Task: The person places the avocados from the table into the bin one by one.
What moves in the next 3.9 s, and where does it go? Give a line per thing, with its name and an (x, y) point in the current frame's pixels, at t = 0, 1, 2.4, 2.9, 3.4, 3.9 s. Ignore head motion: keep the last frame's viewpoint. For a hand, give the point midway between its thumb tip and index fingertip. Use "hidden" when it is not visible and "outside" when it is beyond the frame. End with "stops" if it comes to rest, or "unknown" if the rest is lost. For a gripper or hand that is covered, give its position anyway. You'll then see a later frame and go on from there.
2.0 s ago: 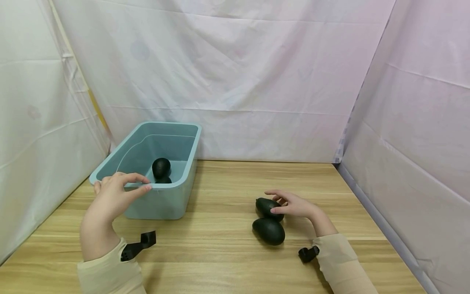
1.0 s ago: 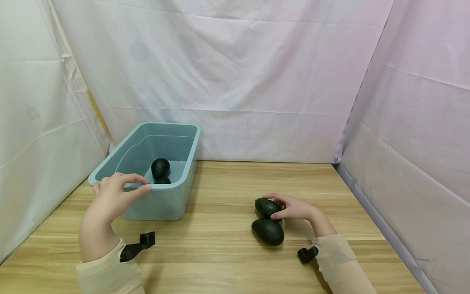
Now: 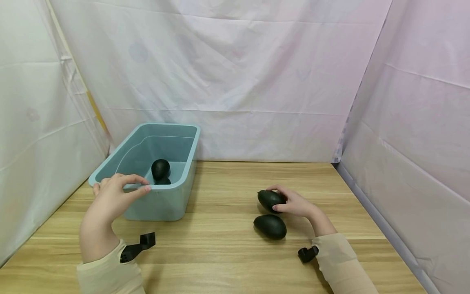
dark green avocado: (271, 201) (272, 197) (272, 189) (271, 186) (264, 184) (257, 184)
right hand: (271, 200) (271, 195) (272, 188) (270, 184) (262, 182) (255, 182)

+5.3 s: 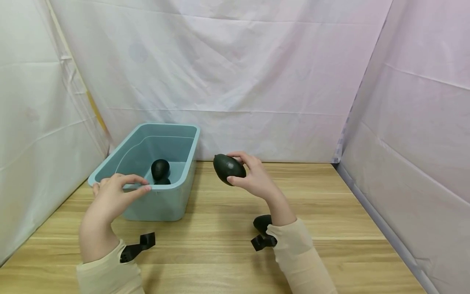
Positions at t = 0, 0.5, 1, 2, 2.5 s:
dark green avocado: (229, 169) (220, 165) (210, 161) (190, 158) (179, 158)
right hand: (227, 167) (217, 162) (206, 158) (185, 155) (175, 155)

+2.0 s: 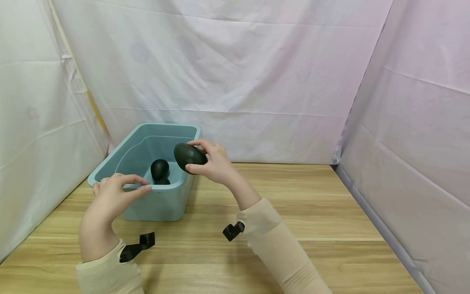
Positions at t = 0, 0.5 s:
dark green avocado: (190, 158) (179, 158)
right hand: (186, 155) (175, 155)

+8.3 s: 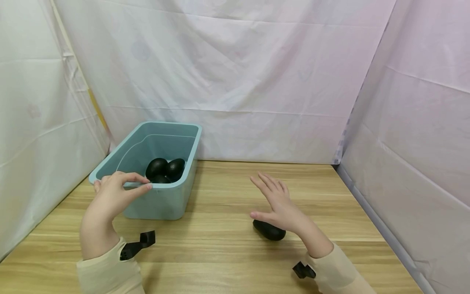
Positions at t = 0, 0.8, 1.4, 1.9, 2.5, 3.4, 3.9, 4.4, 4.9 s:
right hand: (250, 196) (260, 200) (269, 205) (273, 208) (274, 216) (271, 224) stops

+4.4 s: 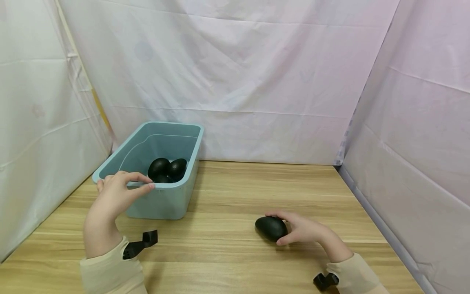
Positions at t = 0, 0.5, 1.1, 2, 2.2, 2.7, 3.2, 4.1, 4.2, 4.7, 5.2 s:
dark green avocado: (272, 229) (272, 227) (271, 223) (271, 216) (270, 214) (268, 209) (265, 205) (257, 194) (257, 191) (252, 184) (247, 177)
right hand: (272, 229) (272, 228) (272, 224) (271, 217) (270, 215) (268, 212) (264, 207) (257, 196) (256, 194) (251, 186) (246, 178)

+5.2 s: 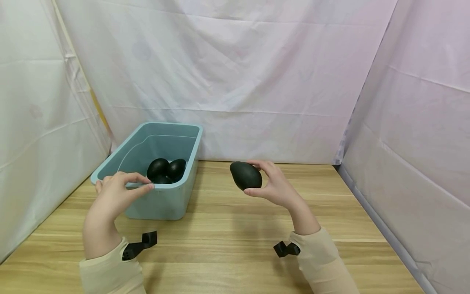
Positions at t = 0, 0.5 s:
dark green avocado: (246, 176) (238, 170)
right hand: (245, 178) (238, 172)

